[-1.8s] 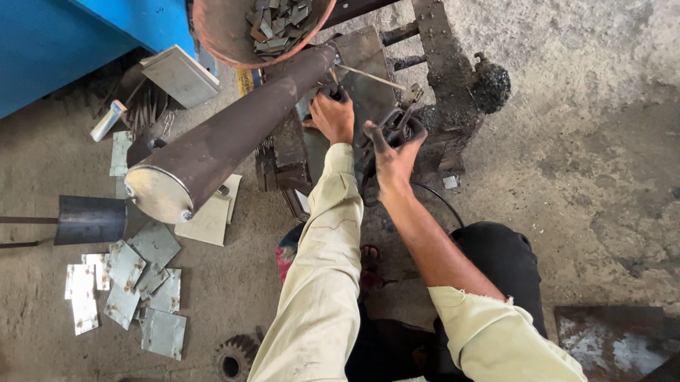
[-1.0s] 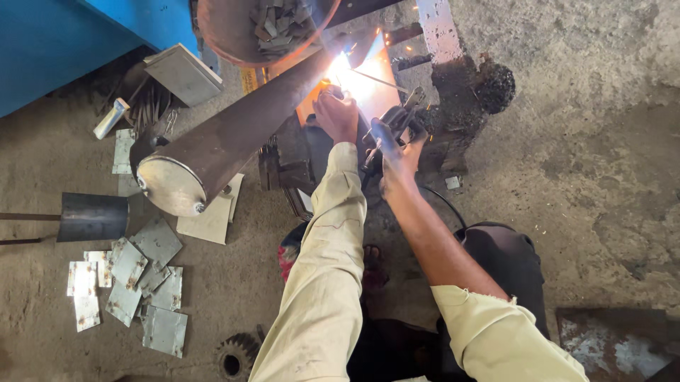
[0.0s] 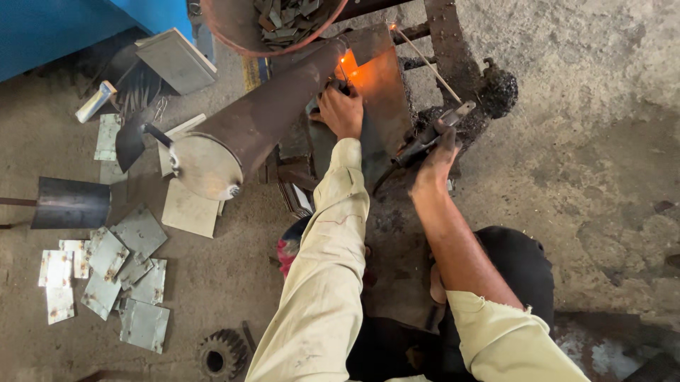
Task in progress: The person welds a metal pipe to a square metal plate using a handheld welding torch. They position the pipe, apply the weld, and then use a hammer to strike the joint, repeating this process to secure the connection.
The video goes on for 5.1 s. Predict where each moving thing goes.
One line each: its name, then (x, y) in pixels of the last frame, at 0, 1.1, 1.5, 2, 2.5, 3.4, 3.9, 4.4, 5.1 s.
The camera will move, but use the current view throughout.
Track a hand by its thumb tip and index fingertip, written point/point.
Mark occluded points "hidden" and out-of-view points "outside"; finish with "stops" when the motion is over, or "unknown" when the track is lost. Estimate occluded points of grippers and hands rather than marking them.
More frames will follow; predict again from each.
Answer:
dark metal pipe with capped end: (260, 115) (329, 105) (327, 139) (331, 129) (344, 133) (338, 135) (334, 130) (332, 128) (340, 132)
square metal plate: (372, 111) (358, 130) (352, 137) stops
welding electrode holder with rod: (436, 132) (448, 132) (444, 140) (424, 135) (416, 140) (421, 128) (418, 126) (428, 121) (419, 136)
left hand: (351, 87)/(344, 89) (333, 157)/(306, 149) (329, 163)/(305, 155) (330, 161)/(305, 153) (332, 161)/(315, 155) stops
right hand: (451, 127)/(435, 126) (474, 125)/(439, 121) (466, 131)/(436, 129) (397, 139)/(435, 120) (389, 141)/(429, 117) (394, 135)/(424, 110) (392, 139)/(422, 115) (398, 143)/(440, 118) (394, 147)/(427, 122)

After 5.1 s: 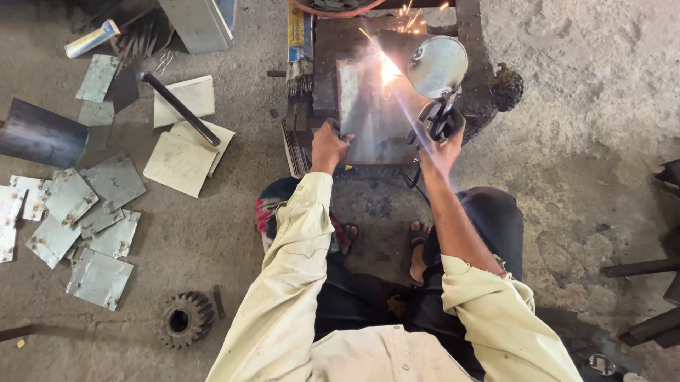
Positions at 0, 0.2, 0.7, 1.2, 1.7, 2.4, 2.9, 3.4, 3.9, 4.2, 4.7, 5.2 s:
dark metal pipe with capped end: (419, 56) (421, 58) (424, 58) (416, 65) (404, 73) (404, 72) (395, 71) (387, 71) (375, 68) (380, 69) (391, 68) (396, 70)
welding electrode holder with rod: (439, 117) (440, 116) (437, 117) (442, 122) (428, 126) (426, 126) (440, 121) (438, 112) (434, 110) stops
right hand: (418, 120)/(447, 108) (420, 121)/(445, 110) (421, 122)/(442, 108) (442, 108)/(448, 109) (431, 112)/(442, 111) (428, 115)/(436, 114) (428, 115)/(454, 114) (413, 112)/(448, 105) stops

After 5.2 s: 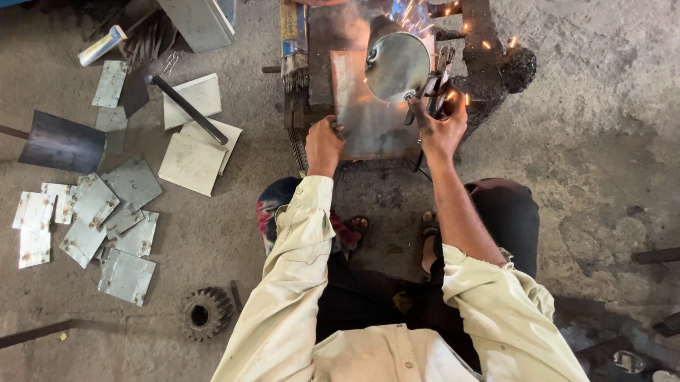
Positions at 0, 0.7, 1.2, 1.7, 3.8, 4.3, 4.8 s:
dark metal pipe with capped end: (393, 55) (397, 53) (398, 53) (399, 51) (333, 54) (353, 60) (370, 66)
square metal plate: (377, 108) (377, 107) (377, 107) (377, 107) (385, 36) (399, 59) (410, 81)
welding electrode holder with rod: (437, 91) (438, 90) (438, 92) (438, 94) (522, 108) (458, 128) (422, 164)
left hand: (340, 127)/(336, 118) (340, 129)/(336, 118) (340, 128)/(336, 118) (340, 125)/(336, 120) outside unknown
right hand: (413, 100)/(439, 87) (412, 102)/(438, 86) (412, 102)/(436, 88) (412, 101)/(436, 89) (500, 113)/(552, 100) (423, 134)/(467, 122) (391, 174)/(430, 159)

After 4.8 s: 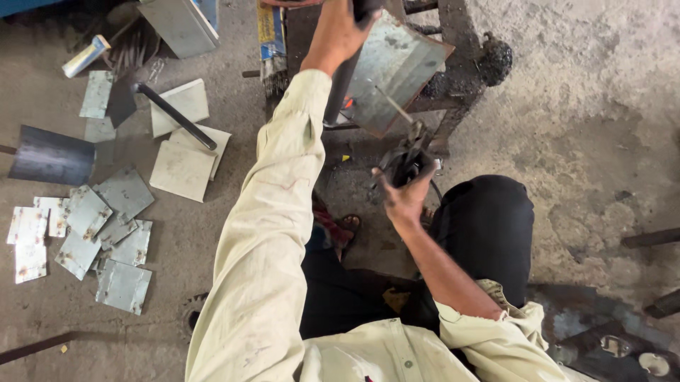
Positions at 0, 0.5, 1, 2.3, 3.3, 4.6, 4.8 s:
dark metal pipe with capped end: (348, 58) (353, 45) (350, 46) (346, 53) stops
welding electrode holder with rod: (407, 159) (384, 167) (375, 166) (370, 163) (373, 166) (367, 172) (406, 168)
left hand: (379, 10)/outside (331, 67)/(330, 56) (328, 67)/(330, 52) (310, 61)/(311, 48) (312, 66)/(310, 49) (309, 66)/(311, 51) (302, 68)/(307, 50)
right hand: (376, 170)/(415, 154) (355, 179)/(404, 160) (346, 181)/(379, 159) (349, 185)/(364, 162) (360, 192)/(375, 162) (357, 182)/(368, 163) (379, 174)/(397, 154)

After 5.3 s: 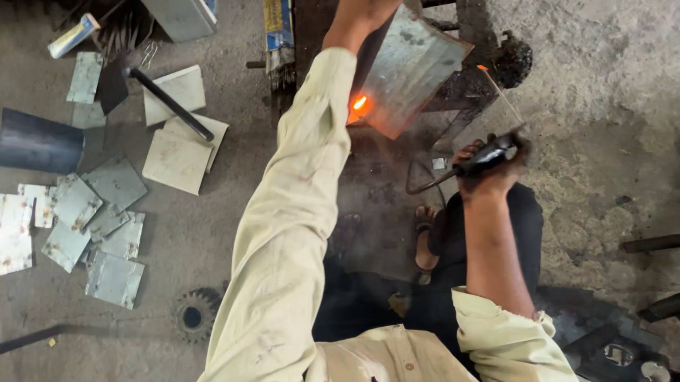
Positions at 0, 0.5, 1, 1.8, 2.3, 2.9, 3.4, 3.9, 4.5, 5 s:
dark metal pipe with capped end: (363, 47) (367, 45) (215, 84) (248, 139) (249, 141) (248, 144) (241, 148) stops
square metal plate: (405, 55) (419, 31) (376, 12) (357, 17) (360, 23) (364, 23) (357, 33) (362, 28) stops
welding electrode holder with rod: (489, 155) (502, 139) (445, 131) (427, 104) (424, 103) (411, 91) (414, 87) (411, 82) (421, 94) (414, 92)
right hand: (525, 136)/(498, 138) (510, 137)/(499, 127) (411, 150)/(458, 125) (401, 129)/(436, 93) (399, 127)/(435, 89) (392, 121)/(414, 79) (392, 111)/(411, 75) (390, 103)/(415, 75) (398, 121)/(422, 81) (394, 116)/(416, 85)

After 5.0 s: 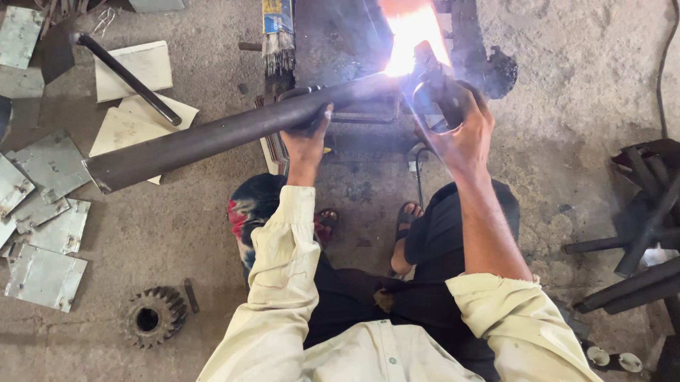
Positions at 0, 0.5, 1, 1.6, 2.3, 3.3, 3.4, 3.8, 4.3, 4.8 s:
dark metal pipe with capped end: (244, 126) (244, 127) (242, 126) (246, 126) (246, 128) (240, 125) (239, 125) (231, 129) (228, 115) (228, 107)
square metal plate: (389, 23) (387, 26) (385, 24) (388, 29) (385, 32) (393, 31) (394, 31) (391, 37) (394, 32) (392, 27)
welding electrode holder with rod: (441, 89) (440, 87) (454, 85) (438, 89) (448, 89) (449, 112) (444, 110) (436, 104) (438, 98) (440, 106)
right hand: (417, 110)/(444, 82) (416, 102)/(430, 85) (423, 109)/(460, 78) (418, 118)/(444, 82) (422, 112)/(452, 84) (422, 133)/(458, 102) (419, 132)/(453, 100) (418, 123)/(444, 94) (419, 121)/(446, 87) (415, 129)/(450, 99)

